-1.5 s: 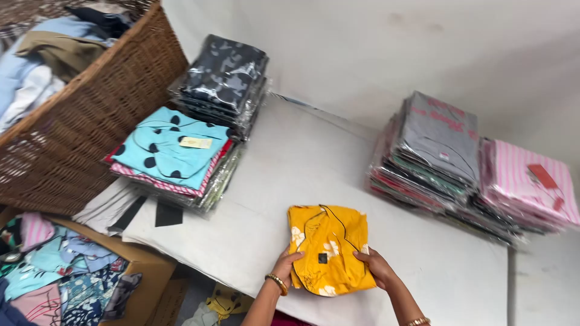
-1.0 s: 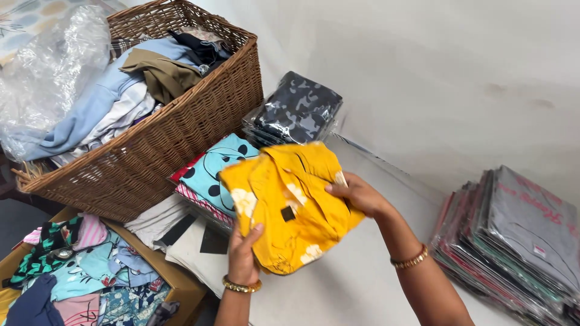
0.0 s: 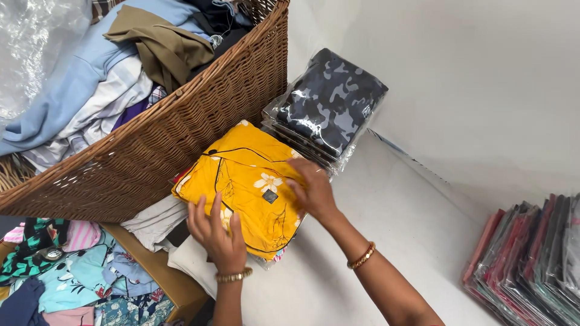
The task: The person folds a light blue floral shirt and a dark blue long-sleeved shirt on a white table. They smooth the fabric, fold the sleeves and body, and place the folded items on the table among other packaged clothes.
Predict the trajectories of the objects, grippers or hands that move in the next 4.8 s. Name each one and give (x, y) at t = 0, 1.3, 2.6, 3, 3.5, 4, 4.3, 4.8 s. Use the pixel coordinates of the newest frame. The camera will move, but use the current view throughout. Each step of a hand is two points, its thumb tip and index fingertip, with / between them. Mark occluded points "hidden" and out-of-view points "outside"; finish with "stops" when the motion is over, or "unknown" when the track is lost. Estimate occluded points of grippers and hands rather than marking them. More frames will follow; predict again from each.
light blue floral shirt: (127, 273) (127, 273) (172, 315) outside outside outside outside outside
left hand: (236, 214)/(216, 194) (157, 312)/(154, 315) outside/(166, 317) outside outside outside outside outside
right hand: (287, 182)/(289, 161) (368, 321)/(365, 297) outside outside outside outside outside outside

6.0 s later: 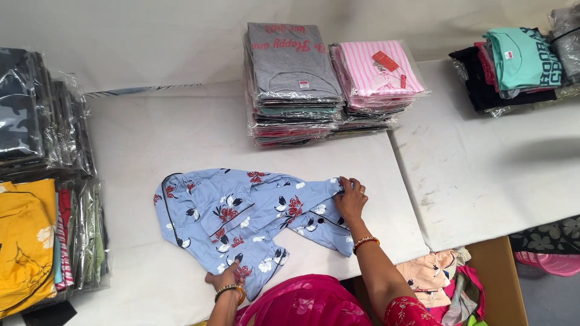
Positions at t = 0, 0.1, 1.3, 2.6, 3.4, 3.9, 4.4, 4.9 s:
light blue floral shirt: (249, 217) (251, 217) (268, 161) (281, 189) (281, 190) (279, 211) (290, 209) (287, 209)
left hand: (238, 260)/(213, 270) (229, 250)/(225, 257) (157, 187)/(155, 177) (189, 229)/(173, 224) (204, 239)/(192, 235) (202, 285)/(195, 300) (232, 266)/(230, 259) (224, 269)/(208, 256)
right hand: (339, 197)/(344, 178) (341, 192)/(341, 185) (406, 169)/(404, 161) (367, 218)/(376, 201) (373, 210)/(376, 202) (377, 224)/(380, 217) (371, 224)/(376, 211) (356, 231)/(363, 212)

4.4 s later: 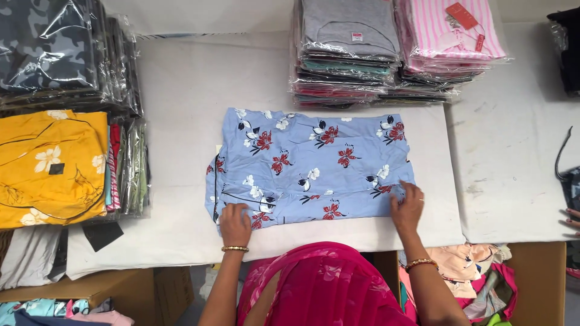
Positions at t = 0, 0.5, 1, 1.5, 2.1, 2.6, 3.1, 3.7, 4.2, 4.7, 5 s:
light blue floral shirt: (310, 168) (306, 168) (297, 168) (297, 170) (310, 173) (299, 174) (311, 172) (307, 174) (306, 169) (304, 172) (298, 173)
left hand: (246, 214)/(245, 208) (238, 217)/(224, 202) (225, 223)/(208, 221) (225, 225)/(215, 222) (231, 235)/(222, 232) (236, 222)/(241, 204) (253, 215)/(254, 209) (228, 174)/(225, 166) (236, 115)/(221, 113) (249, 190)/(255, 183) (264, 181)/(255, 152)
right hand: (392, 196)/(401, 183) (375, 201)/(386, 183) (397, 192)/(407, 173) (388, 186)/(397, 175) (407, 208)/(409, 207) (391, 199)/(396, 182) (355, 204)/(353, 188) (371, 173)/(369, 164) (371, 132)/(369, 119) (374, 124)/(365, 108) (375, 127)/(370, 122)

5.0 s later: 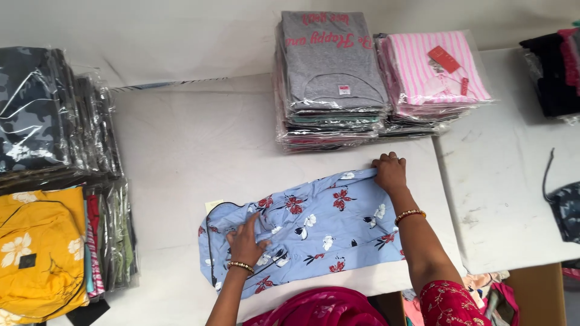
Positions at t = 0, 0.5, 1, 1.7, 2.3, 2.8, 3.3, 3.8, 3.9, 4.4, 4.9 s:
light blue floral shirt: (304, 231) (316, 241) (314, 240) (319, 246) (303, 227) (315, 225) (317, 230) (317, 231) (315, 231) (315, 228) (314, 225)
left hand: (269, 243)/(257, 213) (224, 238)/(221, 229) (212, 248)/(220, 239) (223, 230)/(217, 226) (280, 225)/(277, 206) (264, 252)/(251, 229) (255, 257)/(247, 249) (241, 213)/(255, 202) (248, 220)/(253, 192) (247, 222)/(229, 214) (247, 235)/(238, 230)
right hand: (381, 175)/(374, 169) (411, 206)/(405, 200) (407, 201)/(402, 191) (406, 202)/(410, 197) (329, 212)/(331, 189) (404, 207)/(419, 190) (354, 242)/(354, 224) (353, 246)/(350, 229) (352, 246)/(349, 229) (302, 232)/(297, 217) (287, 222)/(285, 214)

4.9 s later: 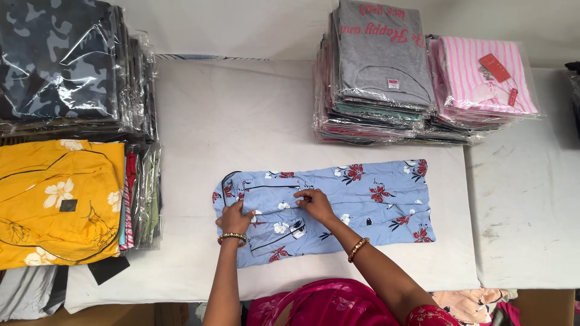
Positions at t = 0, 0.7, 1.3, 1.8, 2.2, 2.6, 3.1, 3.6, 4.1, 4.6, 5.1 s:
light blue floral shirt: (323, 209) (323, 209) (317, 207) (322, 206) (327, 203) (327, 207) (329, 206) (328, 211) (325, 207) (318, 202) (315, 197)
left hand: (255, 213)/(247, 207) (245, 218)/(241, 209) (255, 239)/(249, 224) (253, 227)/(244, 205) (245, 246)/(234, 230) (263, 227)/(247, 222) (257, 235)/(246, 228) (235, 243)/(229, 234) (257, 232)/(250, 215) (261, 206)/(253, 199) (290, 224)/(292, 203)
right hand: (297, 203)/(296, 196) (336, 213)/(333, 198) (409, 229)/(404, 221) (414, 216)/(424, 205) (421, 225)/(431, 218) (413, 228)/(426, 210) (364, 233)/(365, 213) (359, 242)/(357, 224) (315, 236)/(307, 221) (299, 217)/(299, 212) (292, 231)/(289, 210)

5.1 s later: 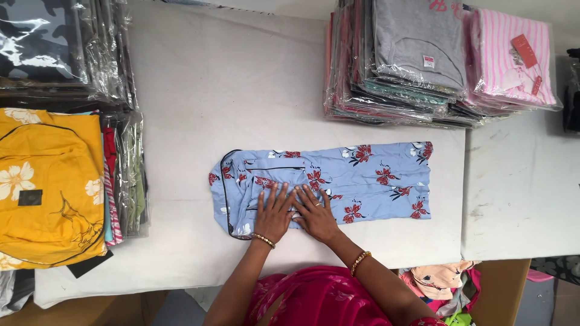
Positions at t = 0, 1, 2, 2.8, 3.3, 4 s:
light blue floral shirt: (321, 186) (314, 188) (326, 197) (311, 202) (305, 196) (308, 198)
left hand: (292, 212)/(296, 191) (356, 221)/(357, 201) (410, 182)/(405, 171) (371, 193)/(360, 171) (358, 184)/(355, 168) (367, 188)/(358, 162)
right hand: (294, 220)/(292, 198) (418, 186)/(438, 170) (409, 182)/(420, 168) (408, 201)/(408, 187) (395, 195)/(396, 189) (396, 190)/(400, 180)

